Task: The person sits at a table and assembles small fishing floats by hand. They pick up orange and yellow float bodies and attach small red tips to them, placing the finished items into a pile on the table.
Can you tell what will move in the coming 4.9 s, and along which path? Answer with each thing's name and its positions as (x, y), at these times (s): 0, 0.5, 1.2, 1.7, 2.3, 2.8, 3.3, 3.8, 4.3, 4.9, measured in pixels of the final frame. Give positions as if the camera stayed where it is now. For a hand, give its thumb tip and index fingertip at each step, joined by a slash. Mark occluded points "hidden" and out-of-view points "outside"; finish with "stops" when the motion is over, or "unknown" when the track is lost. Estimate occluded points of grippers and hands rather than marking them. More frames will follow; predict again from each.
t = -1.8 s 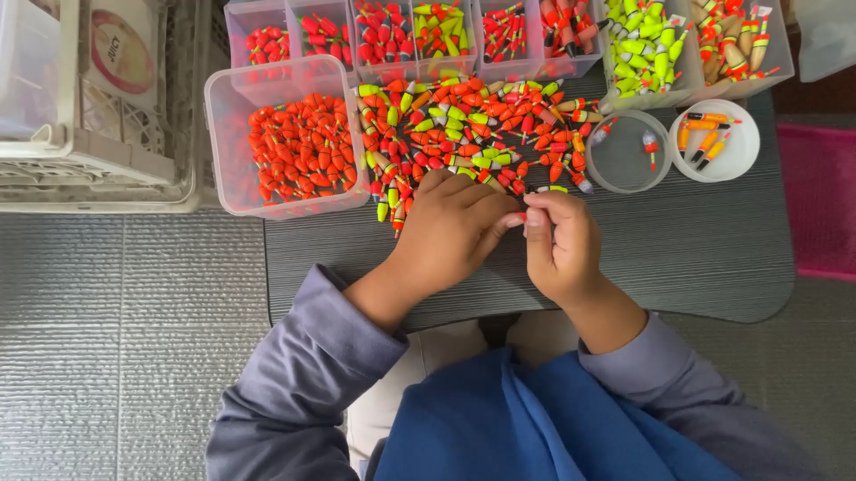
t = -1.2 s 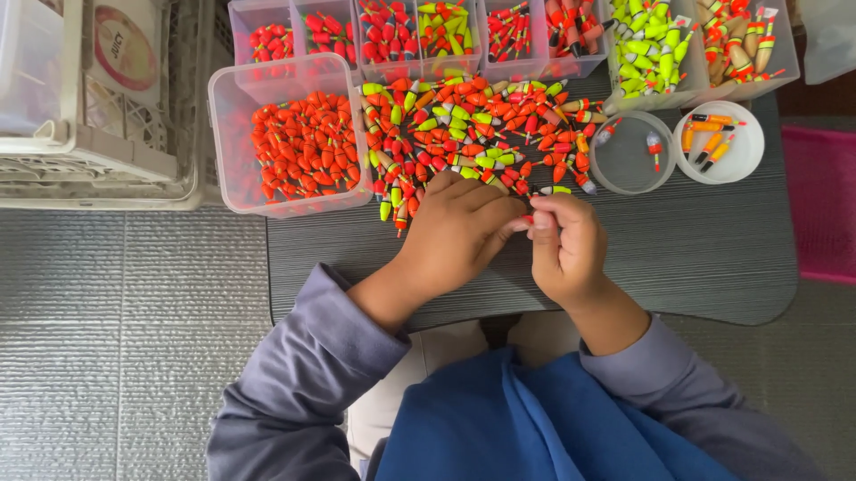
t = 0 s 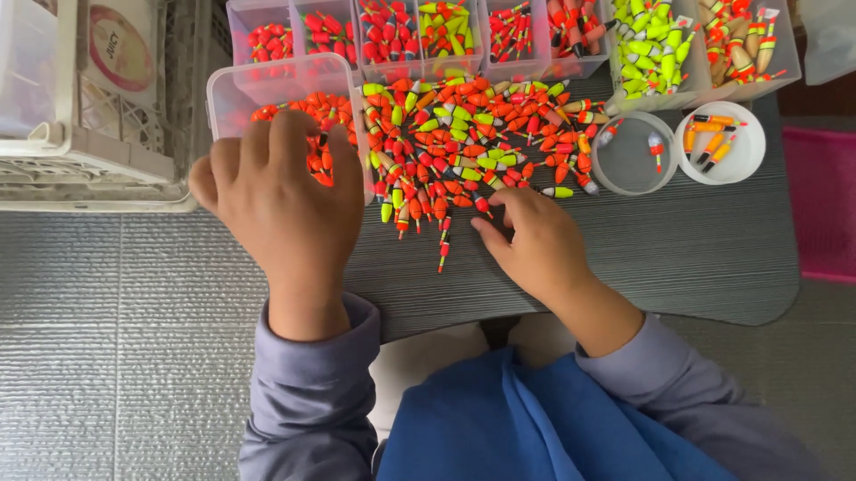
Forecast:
small red-orange float: hidden hidden hidden hidden hidden (307, 68) outside hidden hidden hidden
red float with dark tip: (481, 204) (507, 203) hidden hidden hidden hidden (499, 188) (513, 213) (535, 225) (534, 221)
left hand: (326, 128)/(312, 142) (494, 206)/(496, 193) (494, 222)/(499, 211) (484, 208)/(494, 198) (486, 212)/(494, 204) (490, 210)/(500, 199) (495, 188)/(487, 181) (505, 201)/(505, 217) (530, 232)/(528, 215) (530, 221)/(528, 219)
right hand: (479, 222)/(494, 204) (513, 206)/(514, 204) (345, 162)/(328, 160) (321, 167)/(337, 158) (350, 166)/(359, 169) (316, 74)/(310, 74) outside (525, 211)/(516, 220) (558, 216)/(544, 238) (554, 216)/(541, 235)

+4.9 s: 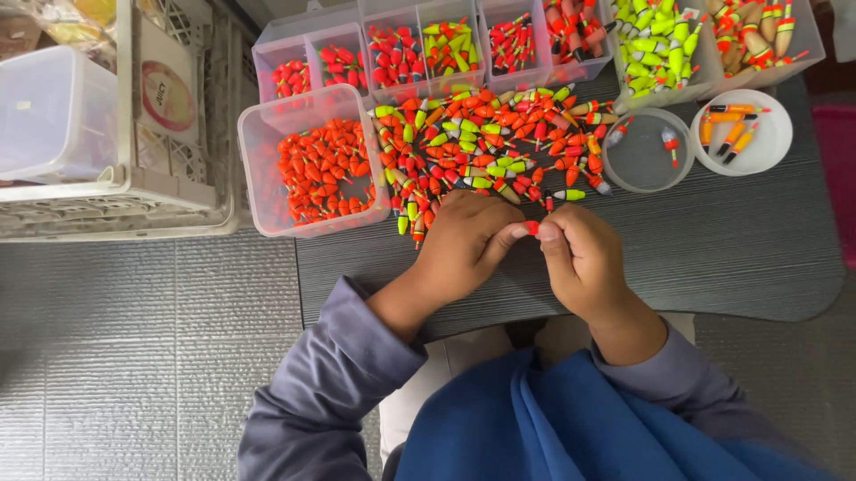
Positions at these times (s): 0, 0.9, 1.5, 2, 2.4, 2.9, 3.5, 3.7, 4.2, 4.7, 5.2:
red float with dark tip: (531, 228) (531, 225) (528, 226) (529, 223) (529, 228) (530, 226) (525, 225) (518, 215) hidden hidden hidden
left hand: (525, 229)/(525, 226) (525, 229)/(528, 214) (526, 230)/(526, 219) (524, 224)/(523, 213) (523, 227)/(524, 221) (522, 222)/(526, 222) (521, 225)/(520, 223) (517, 223)/(513, 204) (509, 219)/(510, 202) (470, 188)/(448, 156) (480, 176)/(490, 193)
right hand: (550, 222)/(541, 241) (552, 220)/(542, 240) (547, 222)/(537, 239) (547, 223)/(538, 237) (546, 224)/(537, 238) (552, 221)/(539, 235) (540, 220)/(534, 235) (536, 209)/(529, 229) (425, 15)/(438, 37) (465, 136)/(463, 115) (494, 177)/(484, 164)

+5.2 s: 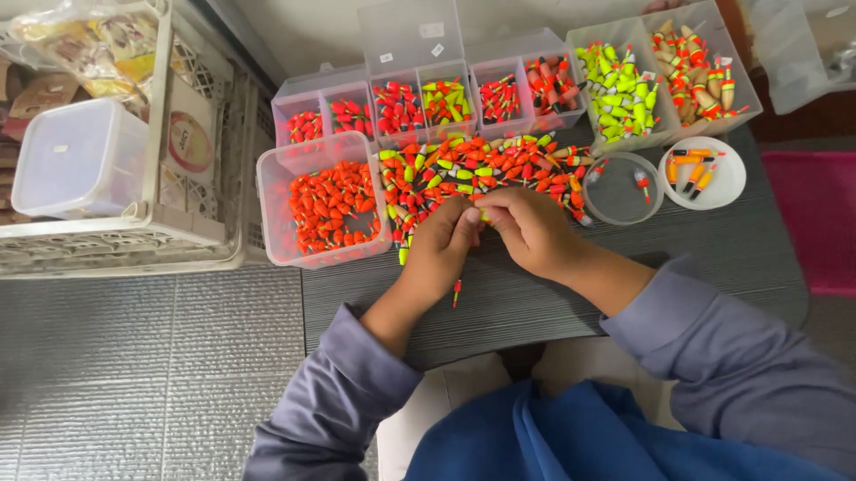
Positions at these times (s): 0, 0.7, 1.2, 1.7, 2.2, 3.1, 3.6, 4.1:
left hand: (475, 209)/(484, 225) (484, 223)/(482, 210) (488, 226)/(482, 211) (491, 230)/(483, 217) (484, 224)/(480, 211) stops
right hand: (487, 210)/(478, 199) (498, 190)/(488, 185) (499, 191)/(490, 184) (500, 188)/(489, 181) (500, 199)/(487, 185) (499, 197)/(484, 187) (499, 196)/(485, 187) (493, 200)/(482, 193)

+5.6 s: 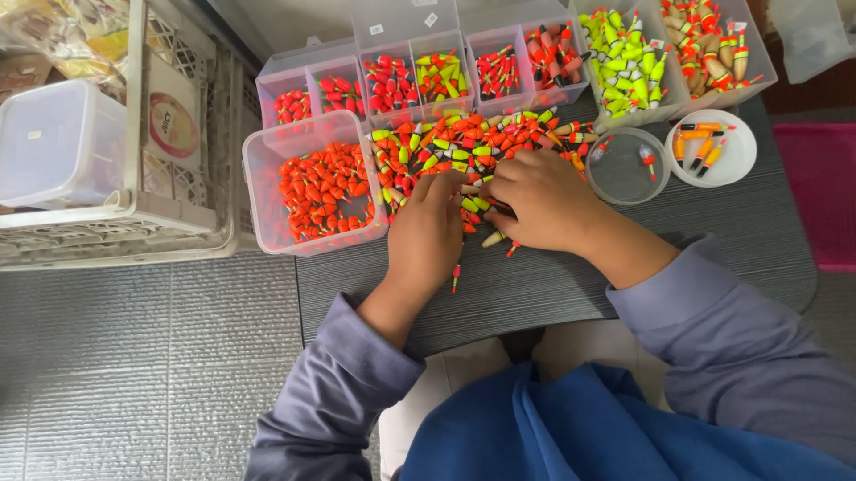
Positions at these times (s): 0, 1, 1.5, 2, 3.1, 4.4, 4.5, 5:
left hand: (454, 199)/(462, 177) (458, 198)/(467, 198) (452, 194)/(468, 206) (460, 191)/(475, 210) (451, 191)/(469, 218) (452, 191)/(470, 220) (450, 190)/(467, 219) (472, 194)/(477, 202)
right hand: (489, 215)/(499, 197) (477, 194)/(471, 172) (480, 188)/(474, 173) (485, 184)/(476, 163) (479, 193)/(474, 178) (479, 195)/(474, 173) (479, 194)/(475, 178) (492, 180)/(496, 211)

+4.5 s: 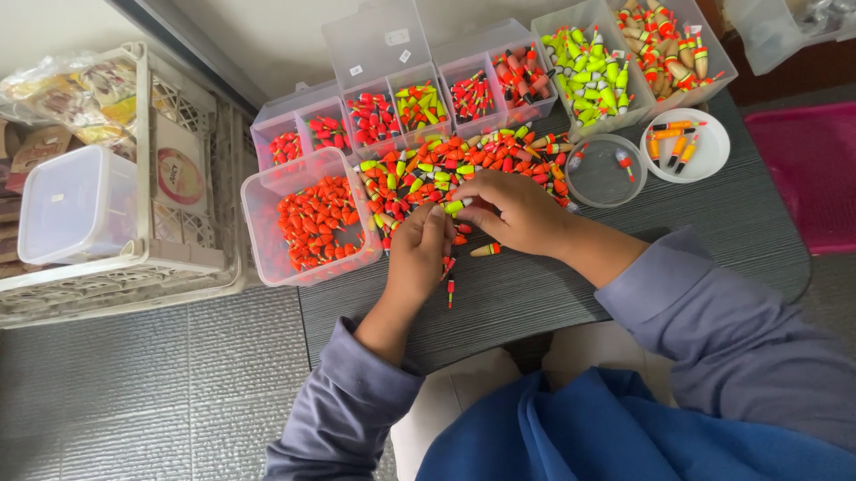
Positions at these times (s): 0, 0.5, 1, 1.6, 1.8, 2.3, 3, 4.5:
tan wooden float with red tip: (487, 250) (487, 250) (489, 253) (465, 215) (461, 207) (461, 205) (464, 210) (458, 211)
left hand: (433, 210)/(452, 236) (451, 213)/(459, 220) (491, 266)/(481, 249) (469, 225)/(457, 215) (465, 218)/(455, 204) (451, 209)/(458, 201) (460, 215)/(462, 213) (460, 217)/(459, 200)
right hand: (459, 211)/(454, 197) (470, 197)/(480, 226) (618, 58)/(619, 45) (480, 199)/(483, 210) (480, 193)/(485, 208) (475, 187)/(482, 210) (473, 192)/(481, 217) (473, 196)/(479, 218)

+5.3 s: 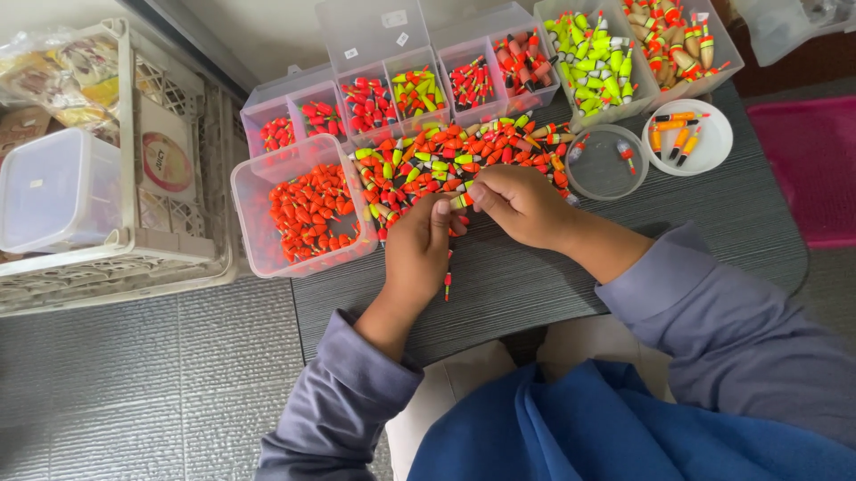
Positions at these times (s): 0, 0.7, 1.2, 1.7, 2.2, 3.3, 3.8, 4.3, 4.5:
tan wooden float with red tip: (461, 202) (463, 198) (687, 7) hidden hidden hidden hidden hidden hidden
yellow float with white collar: hidden hidden (483, 188) (482, 189) (465, 190) (454, 200) (452, 198) (452, 201) (456, 206)
left hand: (442, 199)/(464, 207) (459, 205)/(461, 199) (465, 211)/(458, 194) (447, 206)/(448, 190) (451, 204)/(447, 187) (437, 200)/(440, 213) stops
right hand: (474, 186)/(477, 207) (475, 184)/(478, 205) (720, 11)/(720, 39) (502, 186)/(492, 177) (474, 195)/(465, 176) (453, 210)/(455, 182) (456, 204)/(454, 182) (457, 204)/(451, 188) (463, 200)/(462, 198)

